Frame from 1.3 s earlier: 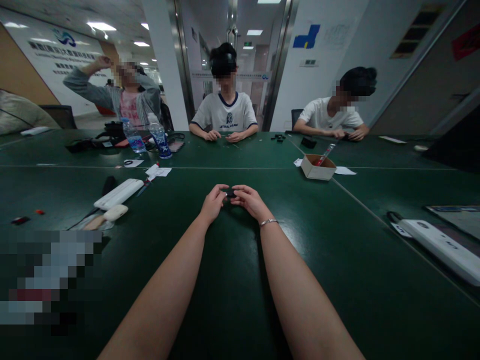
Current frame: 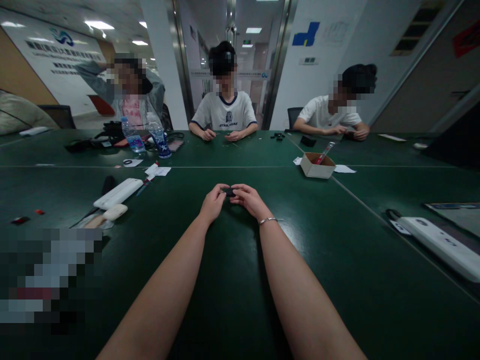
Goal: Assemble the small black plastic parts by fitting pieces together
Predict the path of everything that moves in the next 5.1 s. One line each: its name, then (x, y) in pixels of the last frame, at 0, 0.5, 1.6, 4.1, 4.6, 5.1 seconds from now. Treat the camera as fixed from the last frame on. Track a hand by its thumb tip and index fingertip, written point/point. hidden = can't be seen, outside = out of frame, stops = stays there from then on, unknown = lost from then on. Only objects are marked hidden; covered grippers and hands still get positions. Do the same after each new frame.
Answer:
small black plastic part with metal end: (229, 192) (228, 192) (230, 192) hidden hidden (451, 308)
left hand: (223, 193)/(228, 189) (224, 191)/(227, 188) (223, 192)/(228, 188) (201, 246)/(210, 246) (230, 193)/(230, 189) (230, 194)/(230, 192)

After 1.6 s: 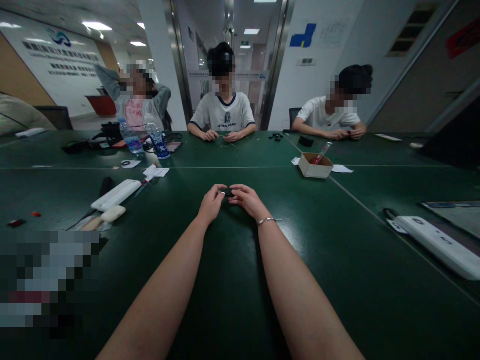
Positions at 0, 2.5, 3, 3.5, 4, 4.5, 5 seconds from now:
small black plastic part with metal end: (228, 193) hidden hidden (445, 306) stops
left hand: (222, 193)/(226, 189) (200, 247)/(209, 247) (229, 194)/(229, 189) (228, 194)/(228, 193) (226, 189)/(224, 187) (228, 192)/(227, 190) (228, 191)/(226, 195)

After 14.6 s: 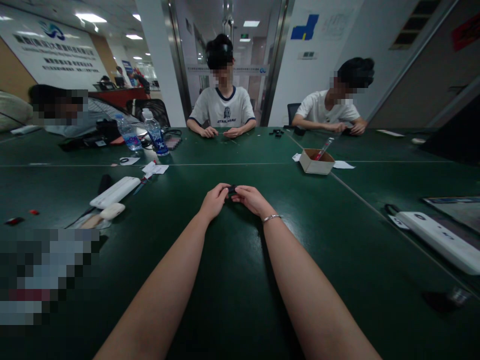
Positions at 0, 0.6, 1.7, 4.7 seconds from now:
small black plastic part with metal end: (446, 300) (446, 300) hidden (224, 192)
small black plastic part with metal end: (231, 190) (230, 189) (137, 255) (55, 314)
left hand: (227, 189)/(231, 188) (226, 191)/(230, 186) (150, 260)/(151, 259) (187, 210)/(182, 197)

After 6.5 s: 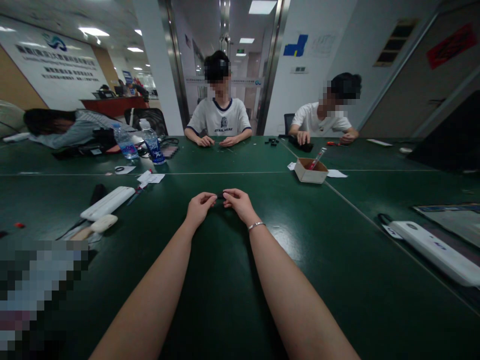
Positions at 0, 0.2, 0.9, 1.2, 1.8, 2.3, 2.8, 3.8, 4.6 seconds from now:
left hand: (218, 197)/(216, 197) (217, 197)/(216, 197) (216, 197)/(216, 201) (216, 197)/(216, 201) (215, 194)/(215, 200) (215, 196)/(215, 201) (211, 192)/(211, 208) (214, 195)/(216, 193) unknown

